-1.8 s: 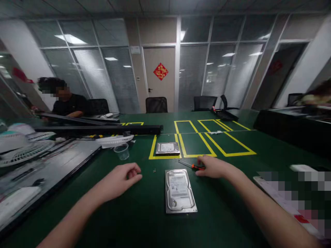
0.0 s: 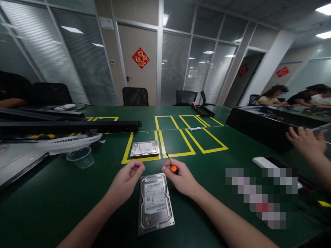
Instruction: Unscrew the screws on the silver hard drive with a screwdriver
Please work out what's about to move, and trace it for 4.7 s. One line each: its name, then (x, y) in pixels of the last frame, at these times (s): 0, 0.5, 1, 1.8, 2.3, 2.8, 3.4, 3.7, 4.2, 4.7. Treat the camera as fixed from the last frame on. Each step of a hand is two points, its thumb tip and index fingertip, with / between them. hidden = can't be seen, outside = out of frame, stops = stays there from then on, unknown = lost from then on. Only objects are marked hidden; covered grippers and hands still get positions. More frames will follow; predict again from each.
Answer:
left hand: (146, 166)/(145, 169) (143, 172)/(146, 172) (143, 173)/(144, 173) (143, 175)/(143, 172) (143, 175)/(142, 172) (144, 176)/(143, 173) (144, 176)/(143, 174) (143, 175)/(142, 174) (143, 176)/(144, 178) (141, 177)/(145, 178)
right hand: (162, 167)/(165, 173) (162, 171)/(165, 177) (163, 170)/(167, 177) stops

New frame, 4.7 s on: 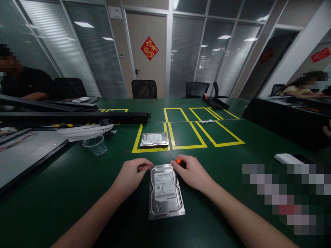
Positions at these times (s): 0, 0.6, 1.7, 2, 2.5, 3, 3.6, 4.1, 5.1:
orange and black screwdriver: (177, 160) (177, 160) (177, 154) (175, 136) (155, 141) (153, 145) (153, 145) (154, 148) (154, 148)
left hand: (150, 166)/(154, 168) (149, 166)/(154, 169) (149, 169)/(152, 162) (146, 162)/(148, 156) (148, 163)/(152, 163) (144, 167)/(152, 164) (148, 171)/(154, 167) (147, 202)/(155, 157) (158, 172)/(159, 165)
right hand: (172, 161)/(178, 170) (171, 161)/(178, 170) (179, 162)/(178, 158) (177, 139)/(184, 132) (152, 139)/(152, 128) (151, 145)/(149, 138) (151, 145)/(149, 139) (153, 148)/(152, 137) (154, 144)/(150, 130)

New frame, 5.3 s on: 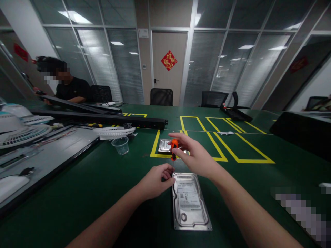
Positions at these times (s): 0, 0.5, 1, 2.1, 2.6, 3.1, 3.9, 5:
orange and black screwdriver: (174, 154) (176, 154) (178, 155) (181, 153) (178, 153) stops
left hand: (176, 180)/(176, 173) (177, 180)/(176, 173) (176, 180)/(176, 173) (177, 180)/(176, 174) (177, 180)/(177, 174) (177, 180)/(176, 173) (174, 173)/(175, 174) (172, 172)/(175, 175)
right hand: (173, 150)/(167, 138) (174, 148)/(169, 142) (175, 146)/(172, 143) (175, 145)/(176, 143) (173, 146)/(172, 143) (175, 146)/(170, 140) stops

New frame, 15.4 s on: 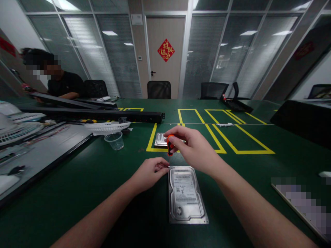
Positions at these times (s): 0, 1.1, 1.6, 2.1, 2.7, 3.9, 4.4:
right hand: (169, 137)/(163, 138) (165, 141)/(169, 144) (170, 136)/(165, 140) (171, 135)/(161, 137) (169, 133)/(166, 141) (174, 149)/(174, 139) (173, 152)/(176, 143)

